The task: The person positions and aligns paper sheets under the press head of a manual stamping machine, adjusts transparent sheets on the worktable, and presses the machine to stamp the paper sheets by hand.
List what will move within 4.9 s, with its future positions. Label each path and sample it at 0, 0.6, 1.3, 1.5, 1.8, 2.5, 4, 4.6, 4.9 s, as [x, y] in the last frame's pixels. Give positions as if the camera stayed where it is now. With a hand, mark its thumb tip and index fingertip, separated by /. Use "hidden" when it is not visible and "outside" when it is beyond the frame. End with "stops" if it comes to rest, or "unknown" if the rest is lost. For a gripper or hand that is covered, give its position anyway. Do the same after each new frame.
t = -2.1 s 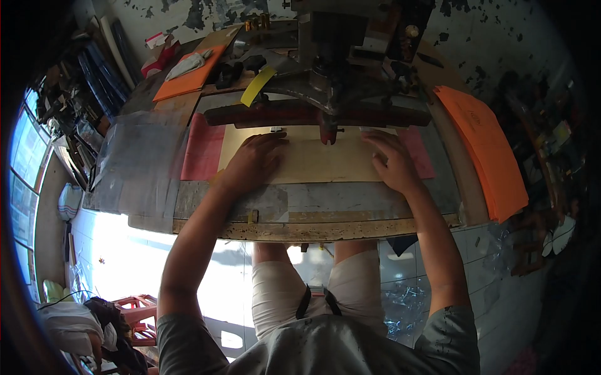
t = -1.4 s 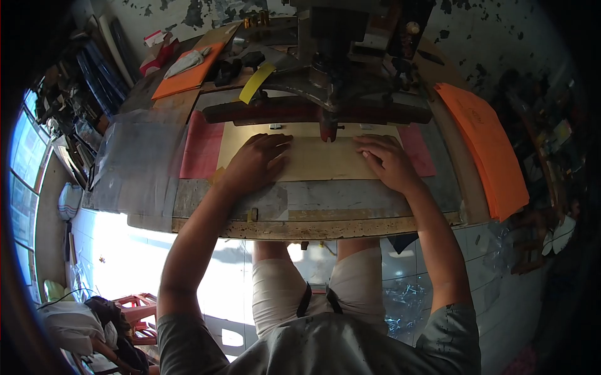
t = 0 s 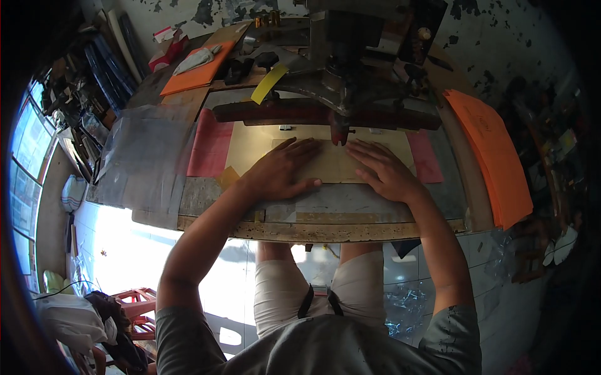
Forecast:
left hand: [317, 183]/[320, 145] [303, 162]/[299, 145] [309, 177]/[312, 150] [305, 172]/[304, 152] [306, 180]/[302, 163] [307, 179]/[302, 153] [273, 140]/[265, 140] [293, 174]/[294, 166] [292, 176]/[295, 164]
right hand: [357, 171]/[349, 149] [378, 157]/[376, 149] [364, 169]/[359, 154] [370, 161]/[366, 152] [371, 171]/[373, 161] [370, 169]/[369, 156] [399, 145]/[401, 144] [380, 162]/[381, 154] [381, 161]/[381, 155]

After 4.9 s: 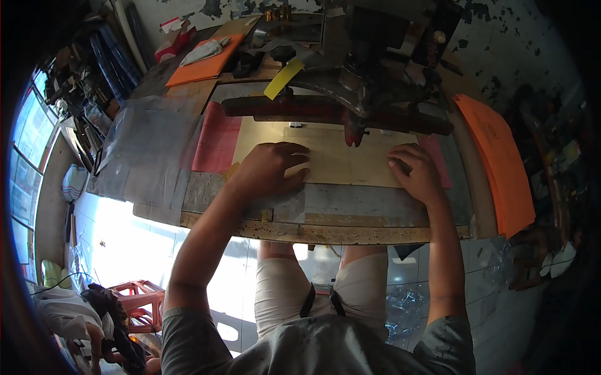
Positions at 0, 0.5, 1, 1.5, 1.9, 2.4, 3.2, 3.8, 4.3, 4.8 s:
left hand: [303, 174]/[306, 162] [296, 153]/[286, 155] [254, 212]/[249, 201] [250, 237]/[240, 222] [250, 237]/[241, 222] [251, 232]/[241, 218] stops
right hand: [393, 163]/[393, 157] [411, 150]/[415, 155] [437, 201]/[436, 196] [429, 200]/[436, 191] [431, 202]/[436, 197] [438, 209]/[440, 205] [439, 207]/[441, 203] [440, 221]/[439, 208] [429, 242]/[432, 218] [429, 242]/[431, 218]

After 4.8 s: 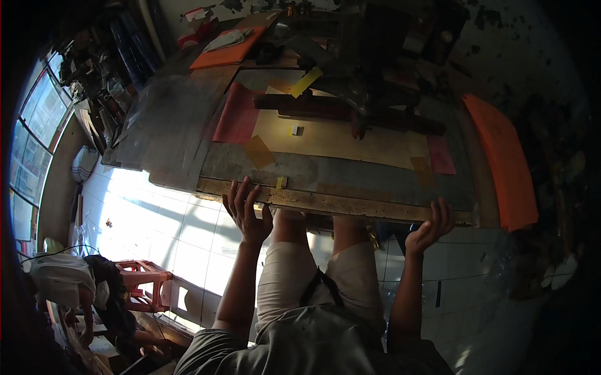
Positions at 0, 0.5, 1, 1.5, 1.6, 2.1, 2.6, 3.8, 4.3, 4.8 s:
transparent plastic sheet: [354, 143] [354, 143] [354, 143] [354, 143] [354, 143] [354, 143] [361, 166] [460, 209] hidden hidden
left hand: [266, 202]/[255, 185] [265, 202]/[255, 186] [265, 202]/[255, 186] [265, 202]/[255, 185] [265, 202]/[255, 184] [266, 203]/[255, 185] [266, 205]/[255, 185] [265, 206]/[255, 185] [230, 204]/[216, 187] [180, 197]/[179, 182]
right hand: [431, 222]/[434, 201] [431, 222]/[435, 201] [431, 222]/[435, 201] [431, 222]/[436, 202] [430, 221]/[436, 202] [371, 231]/[381, 211] [388, 204]/[384, 191] [517, 193]/[519, 179] [573, 146]/[575, 137] [507, 188]/[509, 184]

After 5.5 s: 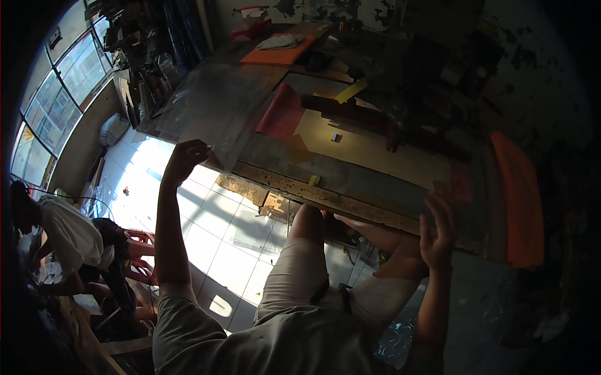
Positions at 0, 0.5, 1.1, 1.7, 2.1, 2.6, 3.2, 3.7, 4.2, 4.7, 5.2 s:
transparent plastic sheet: [221, 122] [214, 122] [211, 96] [363, 240] [392, 225] [389, 201] [388, 190] [386, 169] [386, 159] stops
left hand: [209, 153]/[209, 153] [194, 125]/[202, 128] [201, 74]/[213, 63] [348, 256]/[354, 225] [372, 244]/[377, 211] [369, 206]/[371, 178] [366, 196]/[367, 171] [335, 165]/[343, 151] [337, 162]/[340, 154] stops
right hand: [423, 216]/[427, 199] [237, 192]/[235, 159] [257, 161]/[250, 139] [410, 248]/[412, 234] [429, 241]/[435, 228] [420, 219]/[431, 203] [418, 210]/[424, 195] [429, 192]/[435, 177] [423, 198]/[428, 180] stops

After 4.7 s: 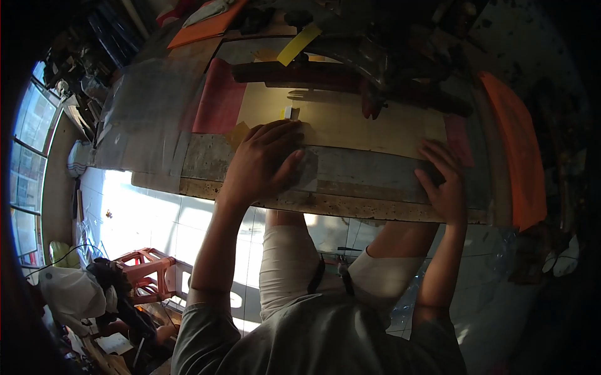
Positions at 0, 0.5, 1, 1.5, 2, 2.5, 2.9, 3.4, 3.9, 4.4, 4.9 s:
left hand: [298, 152]/[299, 137] [296, 151]/[299, 138] [300, 152]/[299, 138] [299, 151]/[298, 139] [296, 150]/[298, 138] [295, 152]/[299, 138] [275, 188]/[272, 162] [268, 204]/[249, 188] [268, 204]/[250, 189] [266, 207]/[252, 187] [237, 174]/[239, 162]
right hand: [418, 171]/[422, 149] [419, 171]/[422, 149] [418, 171]/[423, 150] [417, 170]/[423, 149] [418, 169]/[423, 148] [418, 170]/[423, 148] [433, 188]/[437, 175] [450, 195]/[448, 188] [450, 195]/[447, 190] [449, 195]/[446, 190] [437, 178]/[445, 161]

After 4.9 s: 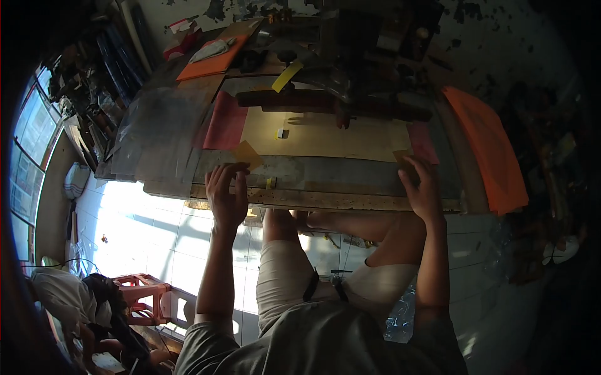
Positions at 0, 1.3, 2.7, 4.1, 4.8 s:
left hand: [243, 172]/[244, 165] [283, 121]/[286, 111] [281, 120]/[283, 115] [328, 144]/[331, 119] [333, 147]/[336, 123]
right hand: [402, 171]/[407, 158] [385, 131]/[388, 120] [388, 132]/[388, 128] [366, 147]/[365, 128] [358, 151]/[355, 125]

